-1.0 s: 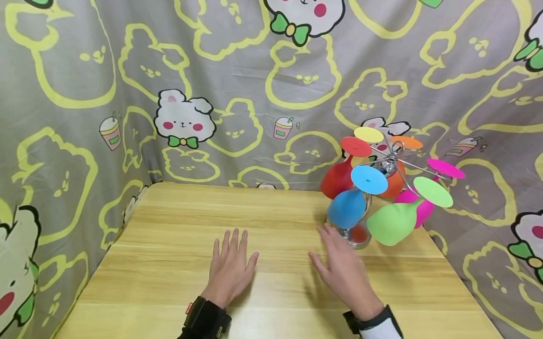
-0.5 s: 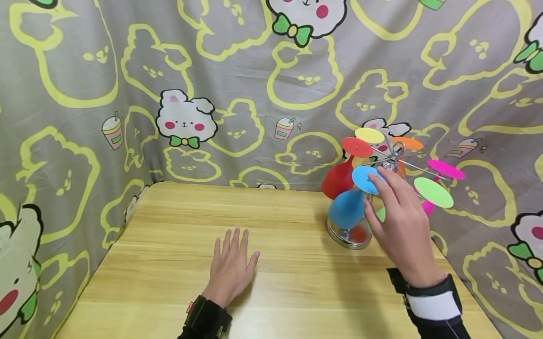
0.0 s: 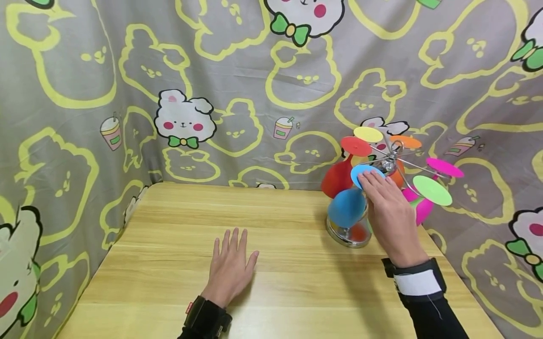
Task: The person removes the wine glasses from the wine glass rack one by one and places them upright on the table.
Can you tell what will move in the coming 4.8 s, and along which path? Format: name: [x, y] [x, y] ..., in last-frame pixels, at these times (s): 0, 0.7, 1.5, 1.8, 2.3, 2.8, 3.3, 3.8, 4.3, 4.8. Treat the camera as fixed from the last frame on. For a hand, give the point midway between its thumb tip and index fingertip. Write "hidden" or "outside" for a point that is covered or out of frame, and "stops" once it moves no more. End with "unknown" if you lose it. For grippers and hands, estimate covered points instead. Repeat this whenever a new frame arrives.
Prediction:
blue plastic wine glass: [350, 204] [345, 196] [368, 190] [370, 198] [352, 213] [323, 230] [312, 235] [301, 233] [290, 236] [288, 235]
right hand: [369, 188] [367, 172] [394, 162] [401, 169] [401, 178] [373, 206] [343, 234] [317, 246] [301, 250] [294, 250]

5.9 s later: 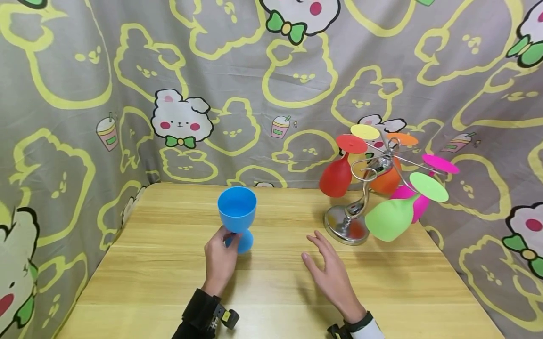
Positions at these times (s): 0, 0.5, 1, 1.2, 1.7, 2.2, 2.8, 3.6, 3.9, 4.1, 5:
blue plastic wine glass: [238, 218] [203, 218] [185, 212] [175, 208] [163, 199] stops
left hand: [244, 233] [211, 234] [192, 227] [184, 224] [171, 216] [173, 216] [182, 224] [240, 245] stops
right hand: [311, 246] [324, 254] [325, 258] [325, 259] [326, 261] [326, 260] [324, 257] [323, 255] [334, 246] [357, 235] [433, 189]

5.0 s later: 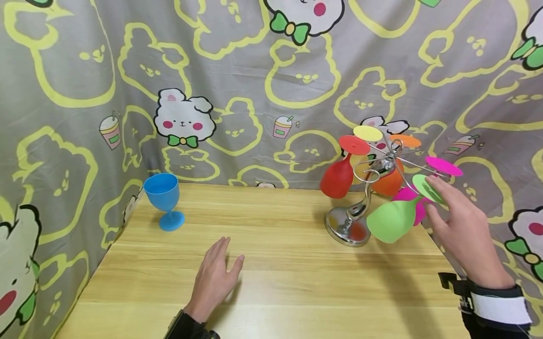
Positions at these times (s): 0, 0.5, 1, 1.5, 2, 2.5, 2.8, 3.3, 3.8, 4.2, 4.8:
green plastic wine glass: [396, 218] [396, 224] [384, 208] [396, 200] [417, 216] [397, 236] [371, 251] [337, 245] [301, 244] [291, 246] [283, 248]
right hand: [436, 191] [434, 190] [424, 175] [437, 165] [466, 178] [460, 194] [417, 215] [358, 252] [311, 259] [296, 260] [289, 261]

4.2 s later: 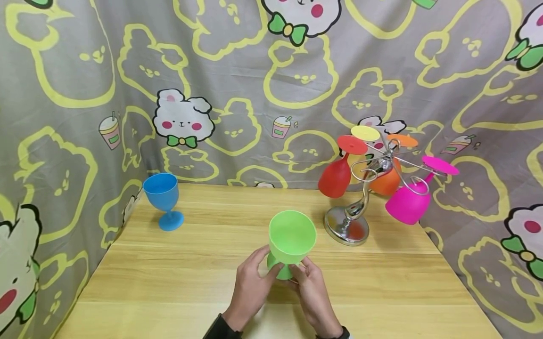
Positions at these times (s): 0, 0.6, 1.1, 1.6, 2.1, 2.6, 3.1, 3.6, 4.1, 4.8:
green plastic wine glass: [290, 245] [281, 247] [271, 241] [246, 229] [220, 222] [208, 216] [200, 203] [196, 197] stops
left hand: [287, 257] [283, 258] [273, 252] [250, 240] [223, 236] [215, 230] [210, 218] [205, 212] [204, 211] [197, 220]
right hand: [295, 259] [288, 260] [289, 251] [308, 247] [330, 253] [333, 256] stops

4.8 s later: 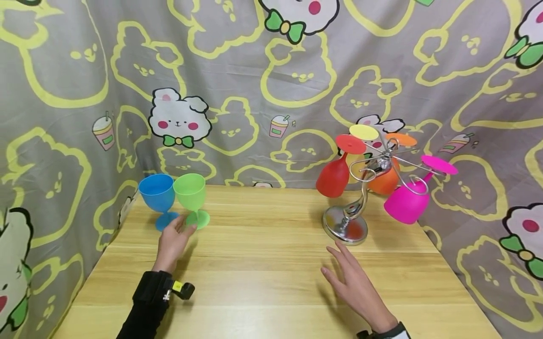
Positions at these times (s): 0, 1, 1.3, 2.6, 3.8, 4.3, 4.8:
pink plastic wine glass: [411, 199] [411, 199] [411, 199] [411, 199] [415, 207] [401, 192] [403, 186]
left hand: [194, 221] [248, 253] [250, 254] [253, 255] [256, 259] unknown
right hand: [330, 259] [318, 254] [322, 250] [464, 171] [454, 172] [440, 157] [447, 153]

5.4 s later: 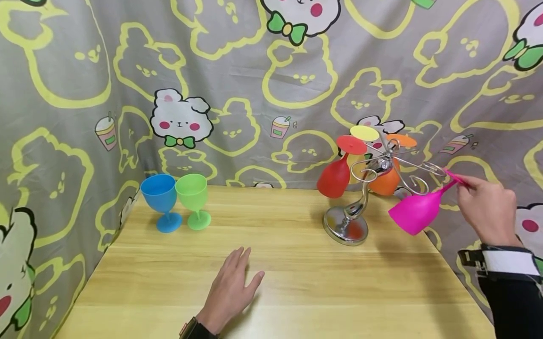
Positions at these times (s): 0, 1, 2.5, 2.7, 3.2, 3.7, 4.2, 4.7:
pink plastic wine glass: [420, 210] [341, 224] [272, 233] [272, 233] [258, 230] [210, 224] [173, 236] [158, 236]
left hand: [260, 262] [260, 258] [276, 246] [277, 247] [267, 245] [223, 241] [186, 251] [171, 251]
right hand: [471, 181] [374, 232] [278, 251] [279, 252] [285, 249] [325, 241] [338, 248] [337, 251]

